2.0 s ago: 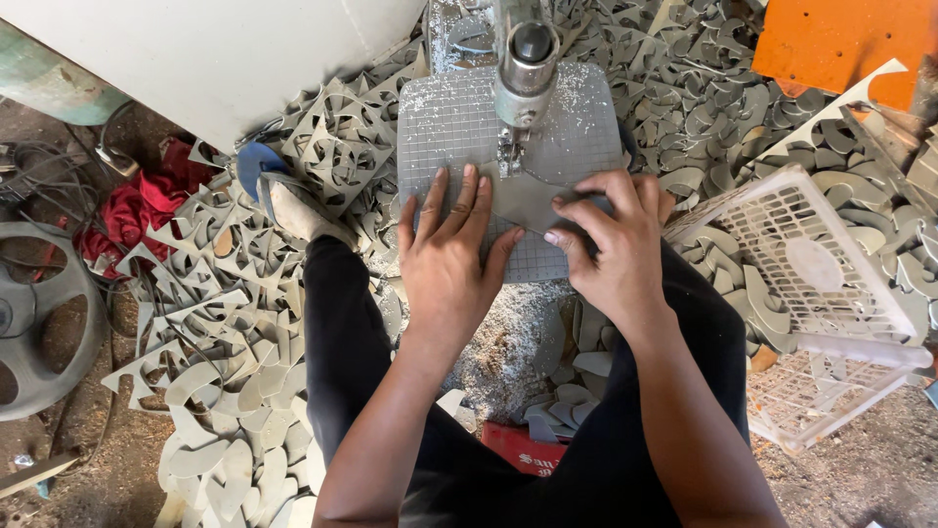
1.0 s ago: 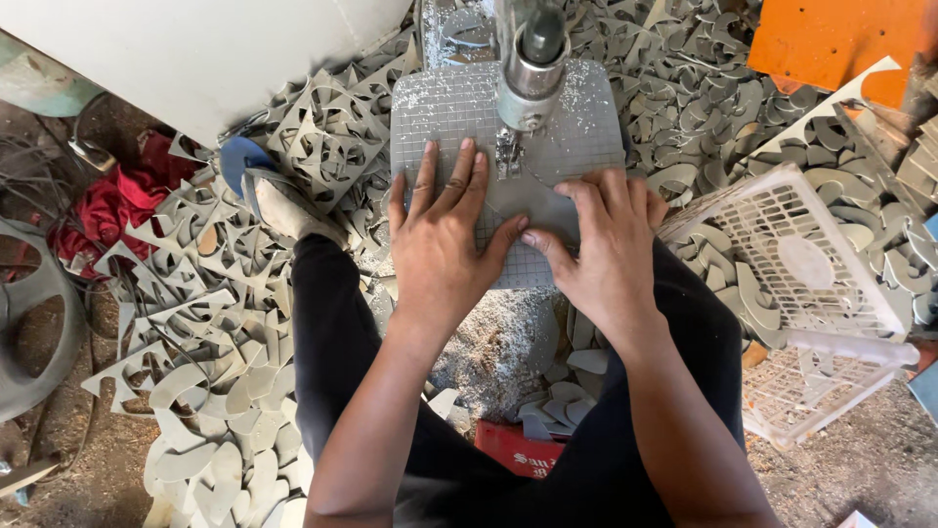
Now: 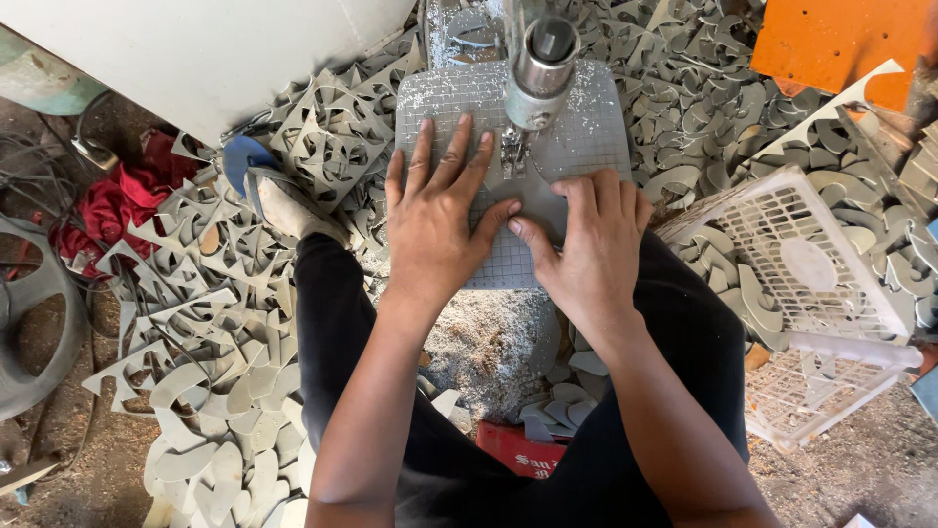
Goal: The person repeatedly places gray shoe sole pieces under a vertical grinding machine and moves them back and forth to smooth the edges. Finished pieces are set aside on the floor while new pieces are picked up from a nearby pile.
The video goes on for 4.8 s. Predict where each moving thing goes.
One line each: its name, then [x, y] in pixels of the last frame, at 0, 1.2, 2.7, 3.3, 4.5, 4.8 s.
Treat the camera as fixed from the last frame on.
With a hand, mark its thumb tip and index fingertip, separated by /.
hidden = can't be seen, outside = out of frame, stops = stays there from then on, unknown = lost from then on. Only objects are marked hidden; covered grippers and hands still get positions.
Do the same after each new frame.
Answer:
gray curved sole piece: [525, 195] [529, 199] [524, 194] [523, 186] [512, 183] [509, 176]
left hand: [519, 206]/[487, 135] [508, 197]/[486, 150] [514, 213]/[490, 151] [510, 206]/[492, 147] [515, 237]/[483, 156] [510, 228]/[478, 144]
right hand: [515, 224]/[557, 186] [531, 242]/[570, 228] [538, 272]/[560, 227] [521, 268]/[555, 177] [511, 265]/[555, 157] [508, 257]/[555, 158]

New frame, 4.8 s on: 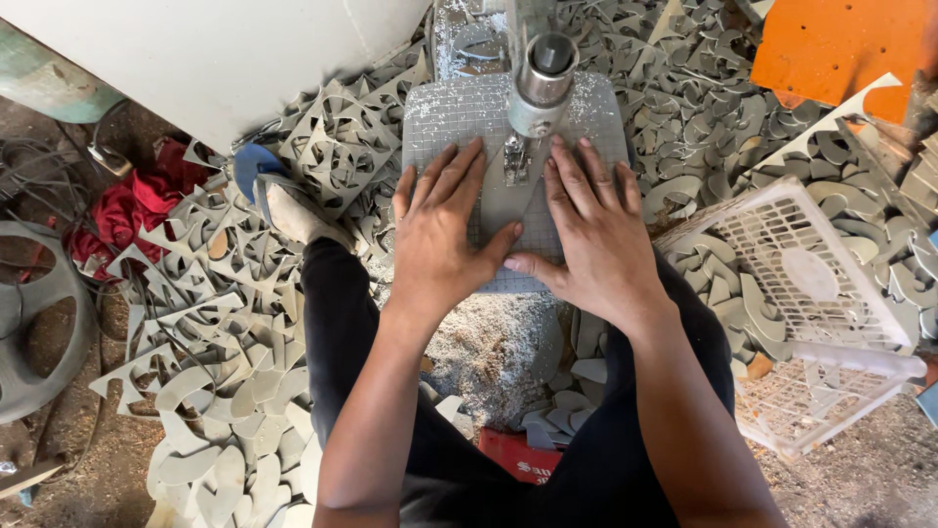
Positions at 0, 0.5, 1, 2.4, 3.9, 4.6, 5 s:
gray curved sole piece: [513, 183] [511, 179] [510, 172] [526, 163] [417, 139] [817, 316] hidden
left hand: [513, 233]/[482, 152] [504, 227]/[485, 159] [492, 217]/[481, 159] [482, 185]/[471, 143] [361, 193]/[350, 193] [495, 333]/[508, 303] [548, 375]/[536, 367]
right hand: [512, 262]/[557, 166] [513, 260]/[558, 170] [518, 257]/[557, 176] [535, 252]/[553, 187] [651, 202]/[660, 173] [861, 356]/outside [593, 306]/[619, 317]

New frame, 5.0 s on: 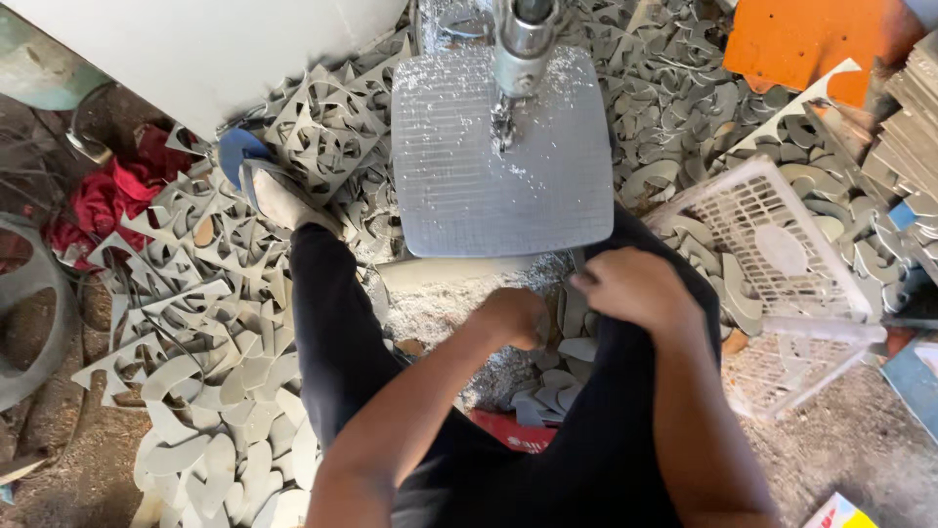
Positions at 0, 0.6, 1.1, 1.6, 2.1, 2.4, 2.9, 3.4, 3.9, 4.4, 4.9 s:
gray curved sole piece: hidden hidden hidden [536, 331] [528, 207] [535, 207] [529, 196] [528, 190] [527, 187] stops
left hand: [536, 348]/[525, 342] [537, 343]/[531, 338] [534, 340]/[523, 338] [522, 331]/[506, 332] [499, 220]/[482, 188] [497, 220]/[483, 193] [516, 226]/[495, 179] [514, 218]/[488, 171] [511, 217]/[478, 165] [527, 227]/[480, 168] [517, 214]/[473, 155]
right hand: [578, 280]/[603, 291] [510, 323]/[525, 323] [516, 319]/[522, 316] [524, 299]/[539, 291] [579, 221]/[577, 201] [563, 246]/[576, 179] [563, 241]/[566, 191] [557, 226]/[559, 181] [554, 224]/[560, 177] [555, 215]/[564, 167] [547, 215]/[560, 168]

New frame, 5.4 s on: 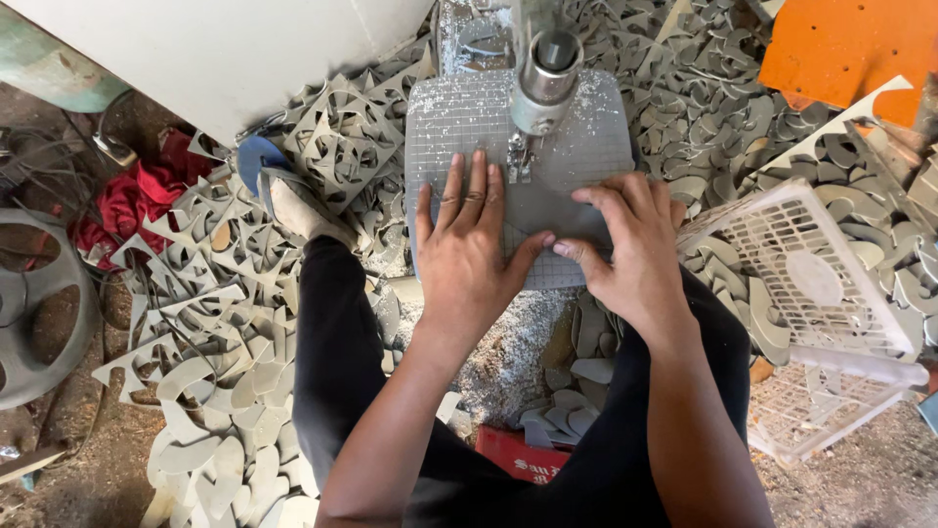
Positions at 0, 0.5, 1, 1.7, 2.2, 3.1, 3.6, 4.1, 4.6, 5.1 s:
gray curved sole piece: [535, 210] [535, 205] [536, 202] [535, 195] [536, 196] [535, 198] [534, 197] [531, 192] stops
left hand: [549, 235]/[490, 168] [541, 231]/[491, 158] [533, 223]/[492, 146] [535, 211]/[494, 136] [516, 221]/[489, 170] [511, 207]/[491, 154] [501, 198]/[496, 141] [499, 185]/[500, 131] [517, 214]/[498, 167] [513, 206]/[500, 157]
right hand: [556, 248]/[578, 197] [551, 248]/[576, 199] [540, 247]/[574, 201] [535, 237]/[572, 194] [530, 234]/[566, 194] [547, 244]/[580, 229] [534, 243]/[566, 234] [524, 233]/[559, 228] [527, 234]/[561, 218] [526, 257]/[559, 176]

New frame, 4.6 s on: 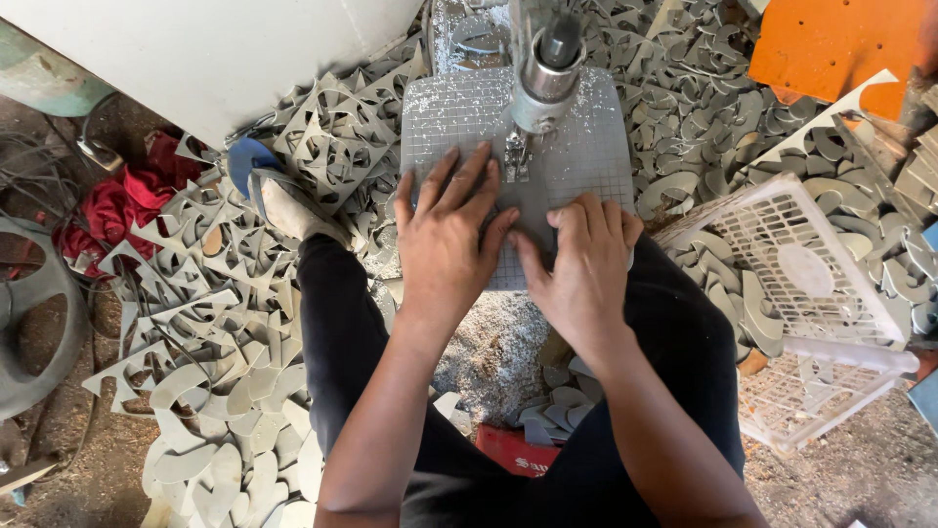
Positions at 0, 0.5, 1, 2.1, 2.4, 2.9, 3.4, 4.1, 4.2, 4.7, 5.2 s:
gray curved sole piece: [525, 194] [520, 191] [515, 188] [511, 176] [511, 170] [516, 162] [518, 160] [511, 139] [507, 134] [469, 109] [537, 271]
left hand: [513, 214]/[493, 167] [508, 206]/[495, 157] [498, 192]/[489, 151] [509, 218]/[489, 153] [499, 209]/[484, 150] [495, 197]/[489, 148] [494, 182]/[488, 146] [492, 165]/[480, 127] [492, 161]/[479, 126] [466, 161]/[435, 146] [483, 301]/[483, 282]
right hand: [523, 234]/[557, 218] [522, 256]/[555, 175] [507, 252]/[558, 152] [525, 248]/[560, 164] [530, 246]/[558, 168] [535, 245]/[557, 178] [538, 246]/[557, 187] [537, 242]/[554, 183] [538, 235]/[557, 172] [711, 162]/[759, 114] [604, 298]/[603, 260]

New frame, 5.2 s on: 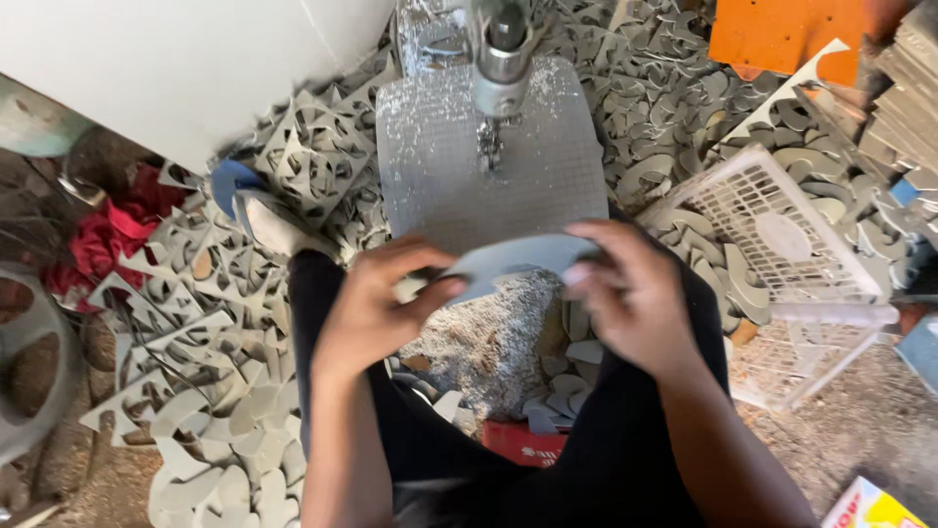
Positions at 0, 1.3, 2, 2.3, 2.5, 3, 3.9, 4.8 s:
gray-beige elongated sole piece: hidden [550, 318] [522, 327] [542, 264] [531, 219] [588, 230] [508, 202] [505, 183]
left hand: [466, 287]/[464, 269] [565, 311]/[512, 318] [494, 356]/[500, 343] [507, 294]/[512, 251] [491, 251]/[467, 195] [507, 247]/[501, 205] [485, 237]/[461, 198] [491, 214]/[465, 185]
right hand: [583, 275]/[579, 239] [573, 157]/[580, 121] [575, 157]/[594, 118] [617, 190]/[601, 165] [584, 196]/[589, 163] [566, 235]/[565, 206] [549, 220]/[555, 184] [541, 200]/[551, 157]

